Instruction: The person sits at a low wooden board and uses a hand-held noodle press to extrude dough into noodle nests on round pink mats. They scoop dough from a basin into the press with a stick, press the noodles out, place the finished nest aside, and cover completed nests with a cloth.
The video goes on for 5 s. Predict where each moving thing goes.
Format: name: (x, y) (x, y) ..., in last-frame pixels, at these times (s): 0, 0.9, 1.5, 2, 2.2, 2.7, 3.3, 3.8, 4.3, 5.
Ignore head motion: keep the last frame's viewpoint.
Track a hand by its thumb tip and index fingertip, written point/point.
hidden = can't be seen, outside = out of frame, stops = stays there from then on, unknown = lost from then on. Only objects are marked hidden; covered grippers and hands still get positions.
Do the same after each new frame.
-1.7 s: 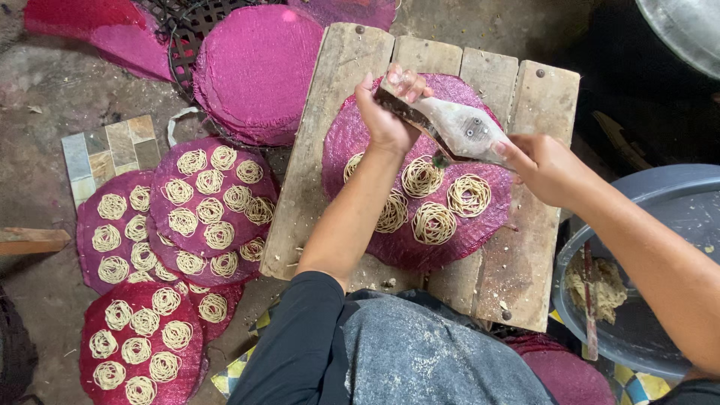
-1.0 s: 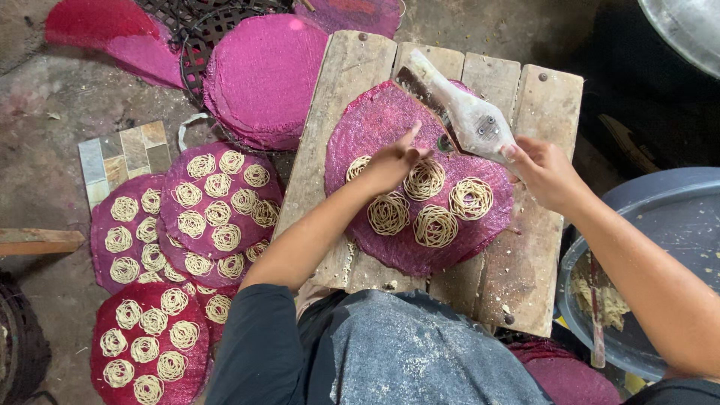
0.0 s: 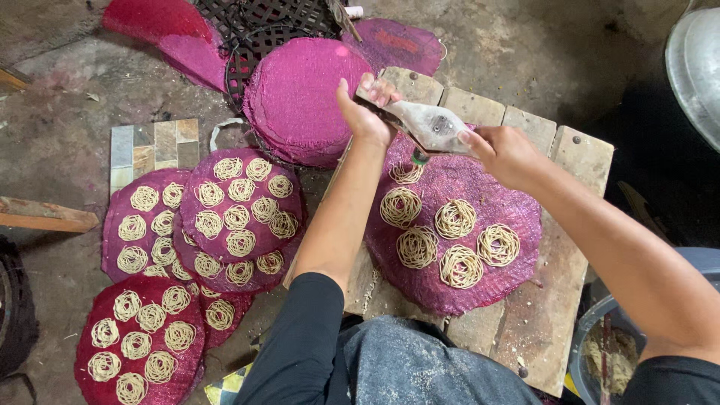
wooden hand-held noodle press: (433, 127) (439, 120) (508, 142) (637, 294) (584, 280) (488, 401) (654, 384) (695, 321) (689, 319) (673, 335)
wooden dough stick: (605, 360) (605, 360) (605, 360) (605, 360) (605, 360) (605, 360) (587, 361) (578, 362) (565, 371) outside
left hand: (339, 72)/(363, 89) (390, 106)/(420, 124) (369, 158)/(374, 123) (301, 213)/(286, 190) (439, 279)/(442, 218) (497, 395)/(509, 383) (578, 325)/(596, 344) (650, 334)/(681, 322) (655, 333)/(674, 307) (652, 355)/(703, 323)
right hand: (461, 134)/(469, 142) (471, 134)/(471, 145) (538, 176)/(506, 190) (638, 350)/(591, 320) (566, 341)/(560, 312) outside/(561, 399) outside (588, 380)/(597, 380) (571, 402)/(580, 374) outside

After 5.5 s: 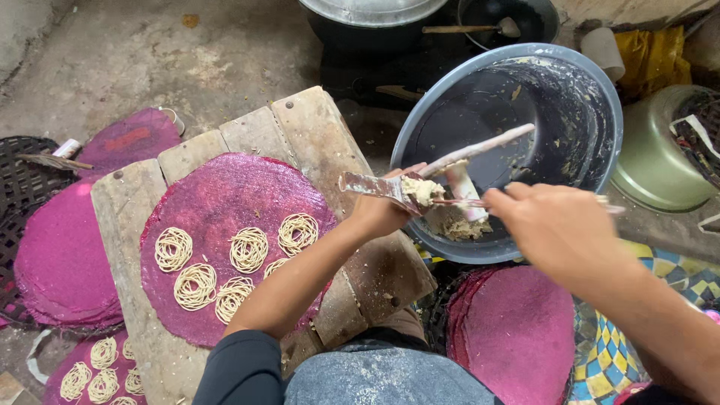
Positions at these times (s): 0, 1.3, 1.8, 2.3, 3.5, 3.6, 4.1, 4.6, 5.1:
wooden hand-held noodle press: (428, 182) (387, 140) (376, 207) (348, 221) (355, 242) (360, 254) (277, 352) (250, 256) (291, 117)
wooden dough stick: (506, 205) (432, 194) (445, 215) (423, 226) (444, 229) stops
left hand: (415, 212)/(422, 168) (396, 166)/(356, 103) (386, 235)/(376, 178) (363, 249)/(355, 190) (345, 300)/(361, 282) (351, 309)/(367, 285) (316, 340)/(313, 315) (222, 300)/(191, 274) (195, 337)/(172, 320)
right hand: (508, 214)/(494, 201) (446, 220)/(440, 192) (419, 229)/(420, 220) (392, 244)/(391, 234) (423, 234)/(419, 167) (411, 212)/(360, 177) (306, 363)/(281, 355) (312, 282)/(277, 260) (315, 152)/(326, 107)

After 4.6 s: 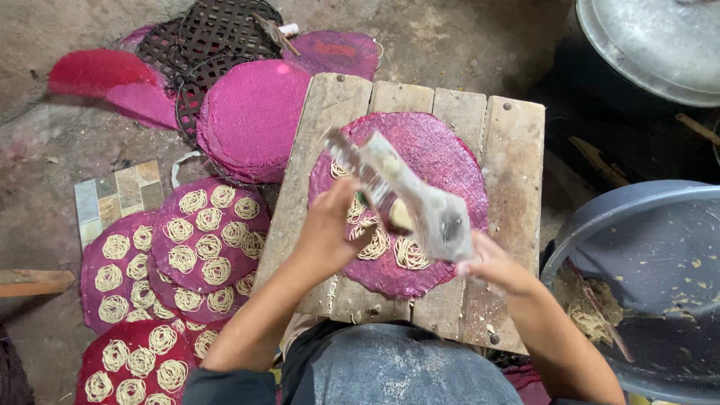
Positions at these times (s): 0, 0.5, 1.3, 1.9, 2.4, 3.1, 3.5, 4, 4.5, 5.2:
wooden hand-held noodle press: (422, 214) (499, 119) (500, 120) (500, 120) (500, 120) (500, 120) (499, 119) (460, 234) (444, 219) (438, 223)
left hand: (371, 230)/(365, 194) (308, 237)/(302, 212) (323, 211)/(315, 204) (322, 201)/(311, 189) (325, 203)/(312, 186) (415, 111)/(430, 82) (407, 127)/(407, 99) (361, 141)/(425, 128) (359, 161)/(368, 153) (358, 161)/(370, 161)
right hand: (456, 271)/(423, 229) (493, 160)/(536, 129) (478, 169)/(491, 161) (477, 162)/(483, 147) (477, 166)/(478, 151) (437, 301)/(421, 281) (501, 164)/(543, 93) (527, 266)/(470, 275) (495, 242)/(488, 248) (480, 244)/(477, 265)

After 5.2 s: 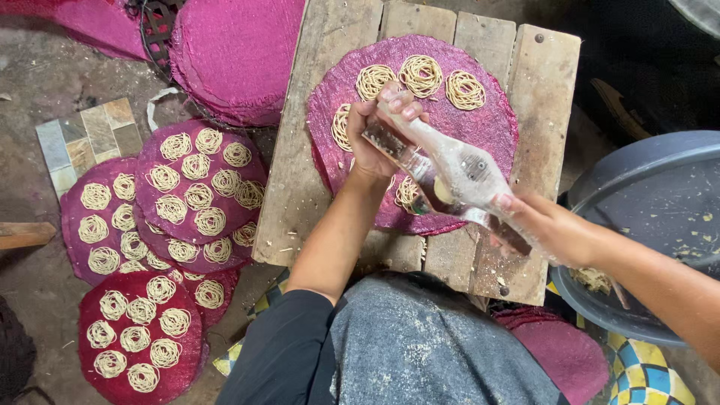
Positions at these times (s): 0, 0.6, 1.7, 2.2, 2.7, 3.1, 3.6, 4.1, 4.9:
wooden hand-held noodle press: (456, 174) (477, 153) (475, 133) (486, 124) (493, 111) (517, 106) (518, 95) (512, 90) (541, 81)
left hand: (369, 101)/(383, 102) (408, 127)/(415, 142) (386, 52)/(408, 66) (394, 46)/(417, 58) (439, 96)/(451, 116) (447, 94)/(446, 81) outside/(459, 24) outside/(452, 21) (486, 97)/(493, 83)
right hand: (500, 198)/(491, 219) (515, 183)/(499, 189) (511, 155)/(509, 189) (517, 143)/(516, 173) (525, 133)/(519, 129) (547, 135)/(527, 147) (551, 120)/(536, 140) (546, 110)/(533, 131) (570, 105)/(553, 119)

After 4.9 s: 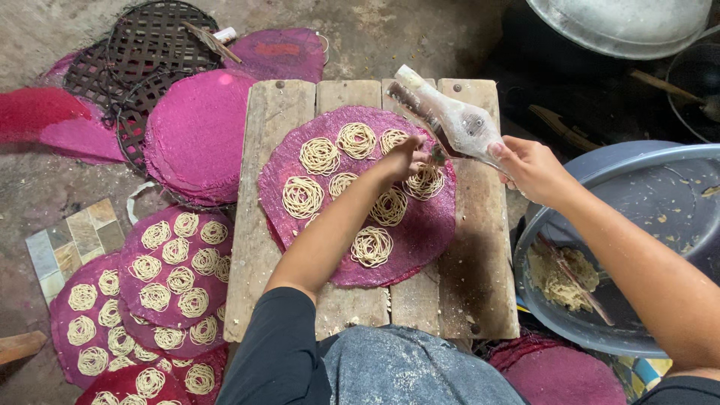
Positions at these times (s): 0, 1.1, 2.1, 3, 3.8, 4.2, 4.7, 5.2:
wooden hand-held noodle press: (464, 126) (452, 192) (473, 187) (535, 217) (463, 120) stops
left hand: (425, 144)/(432, 130) (360, 133)/(379, 157) (420, 181)/(429, 177) (376, 247)/(397, 219) (288, 256)/(278, 231) (286, 242)/(278, 222) (295, 198)/(276, 182) (282, 173)/(266, 151)
right hand: (492, 143)/(486, 155) (480, 208)/(486, 203) (503, 209)/(504, 217) (538, 272)/(514, 248) (472, 172)/(484, 157) (455, 178)/(460, 164) (465, 171)/(466, 162) (454, 155)/(458, 153)

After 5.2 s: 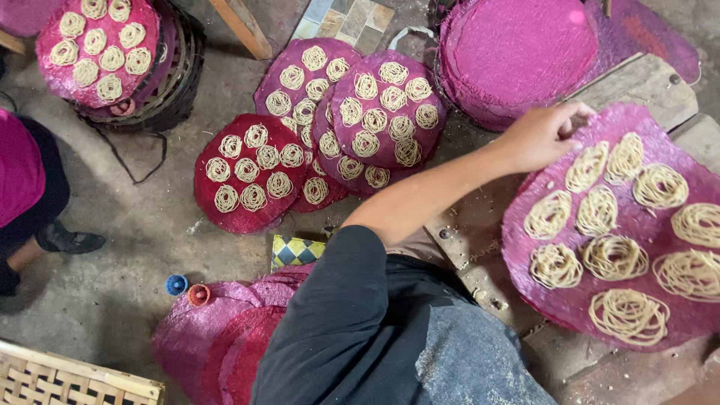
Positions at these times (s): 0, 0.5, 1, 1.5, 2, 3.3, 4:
round pink mat with noodle nests: (619, 225) (379, 126) (304, 175) (324, 170) (342, 163) stops
plain round pink mat: hidden hidden hidden hidden hidden outside (653, 379)
left hand: (579, 146)/(593, 116) (298, 102)/(288, 66) (261, 165)/(247, 142) (284, 160)/(267, 148) (553, 176)/(550, 159) (650, 186)/(620, 190) (634, 190)/(626, 219)
right hand: outside (466, 146)/(473, 141) (362, 157)/(361, 154) (368, 168)/(369, 154) (573, 282)/(589, 267) outside (582, 324)/(584, 305)

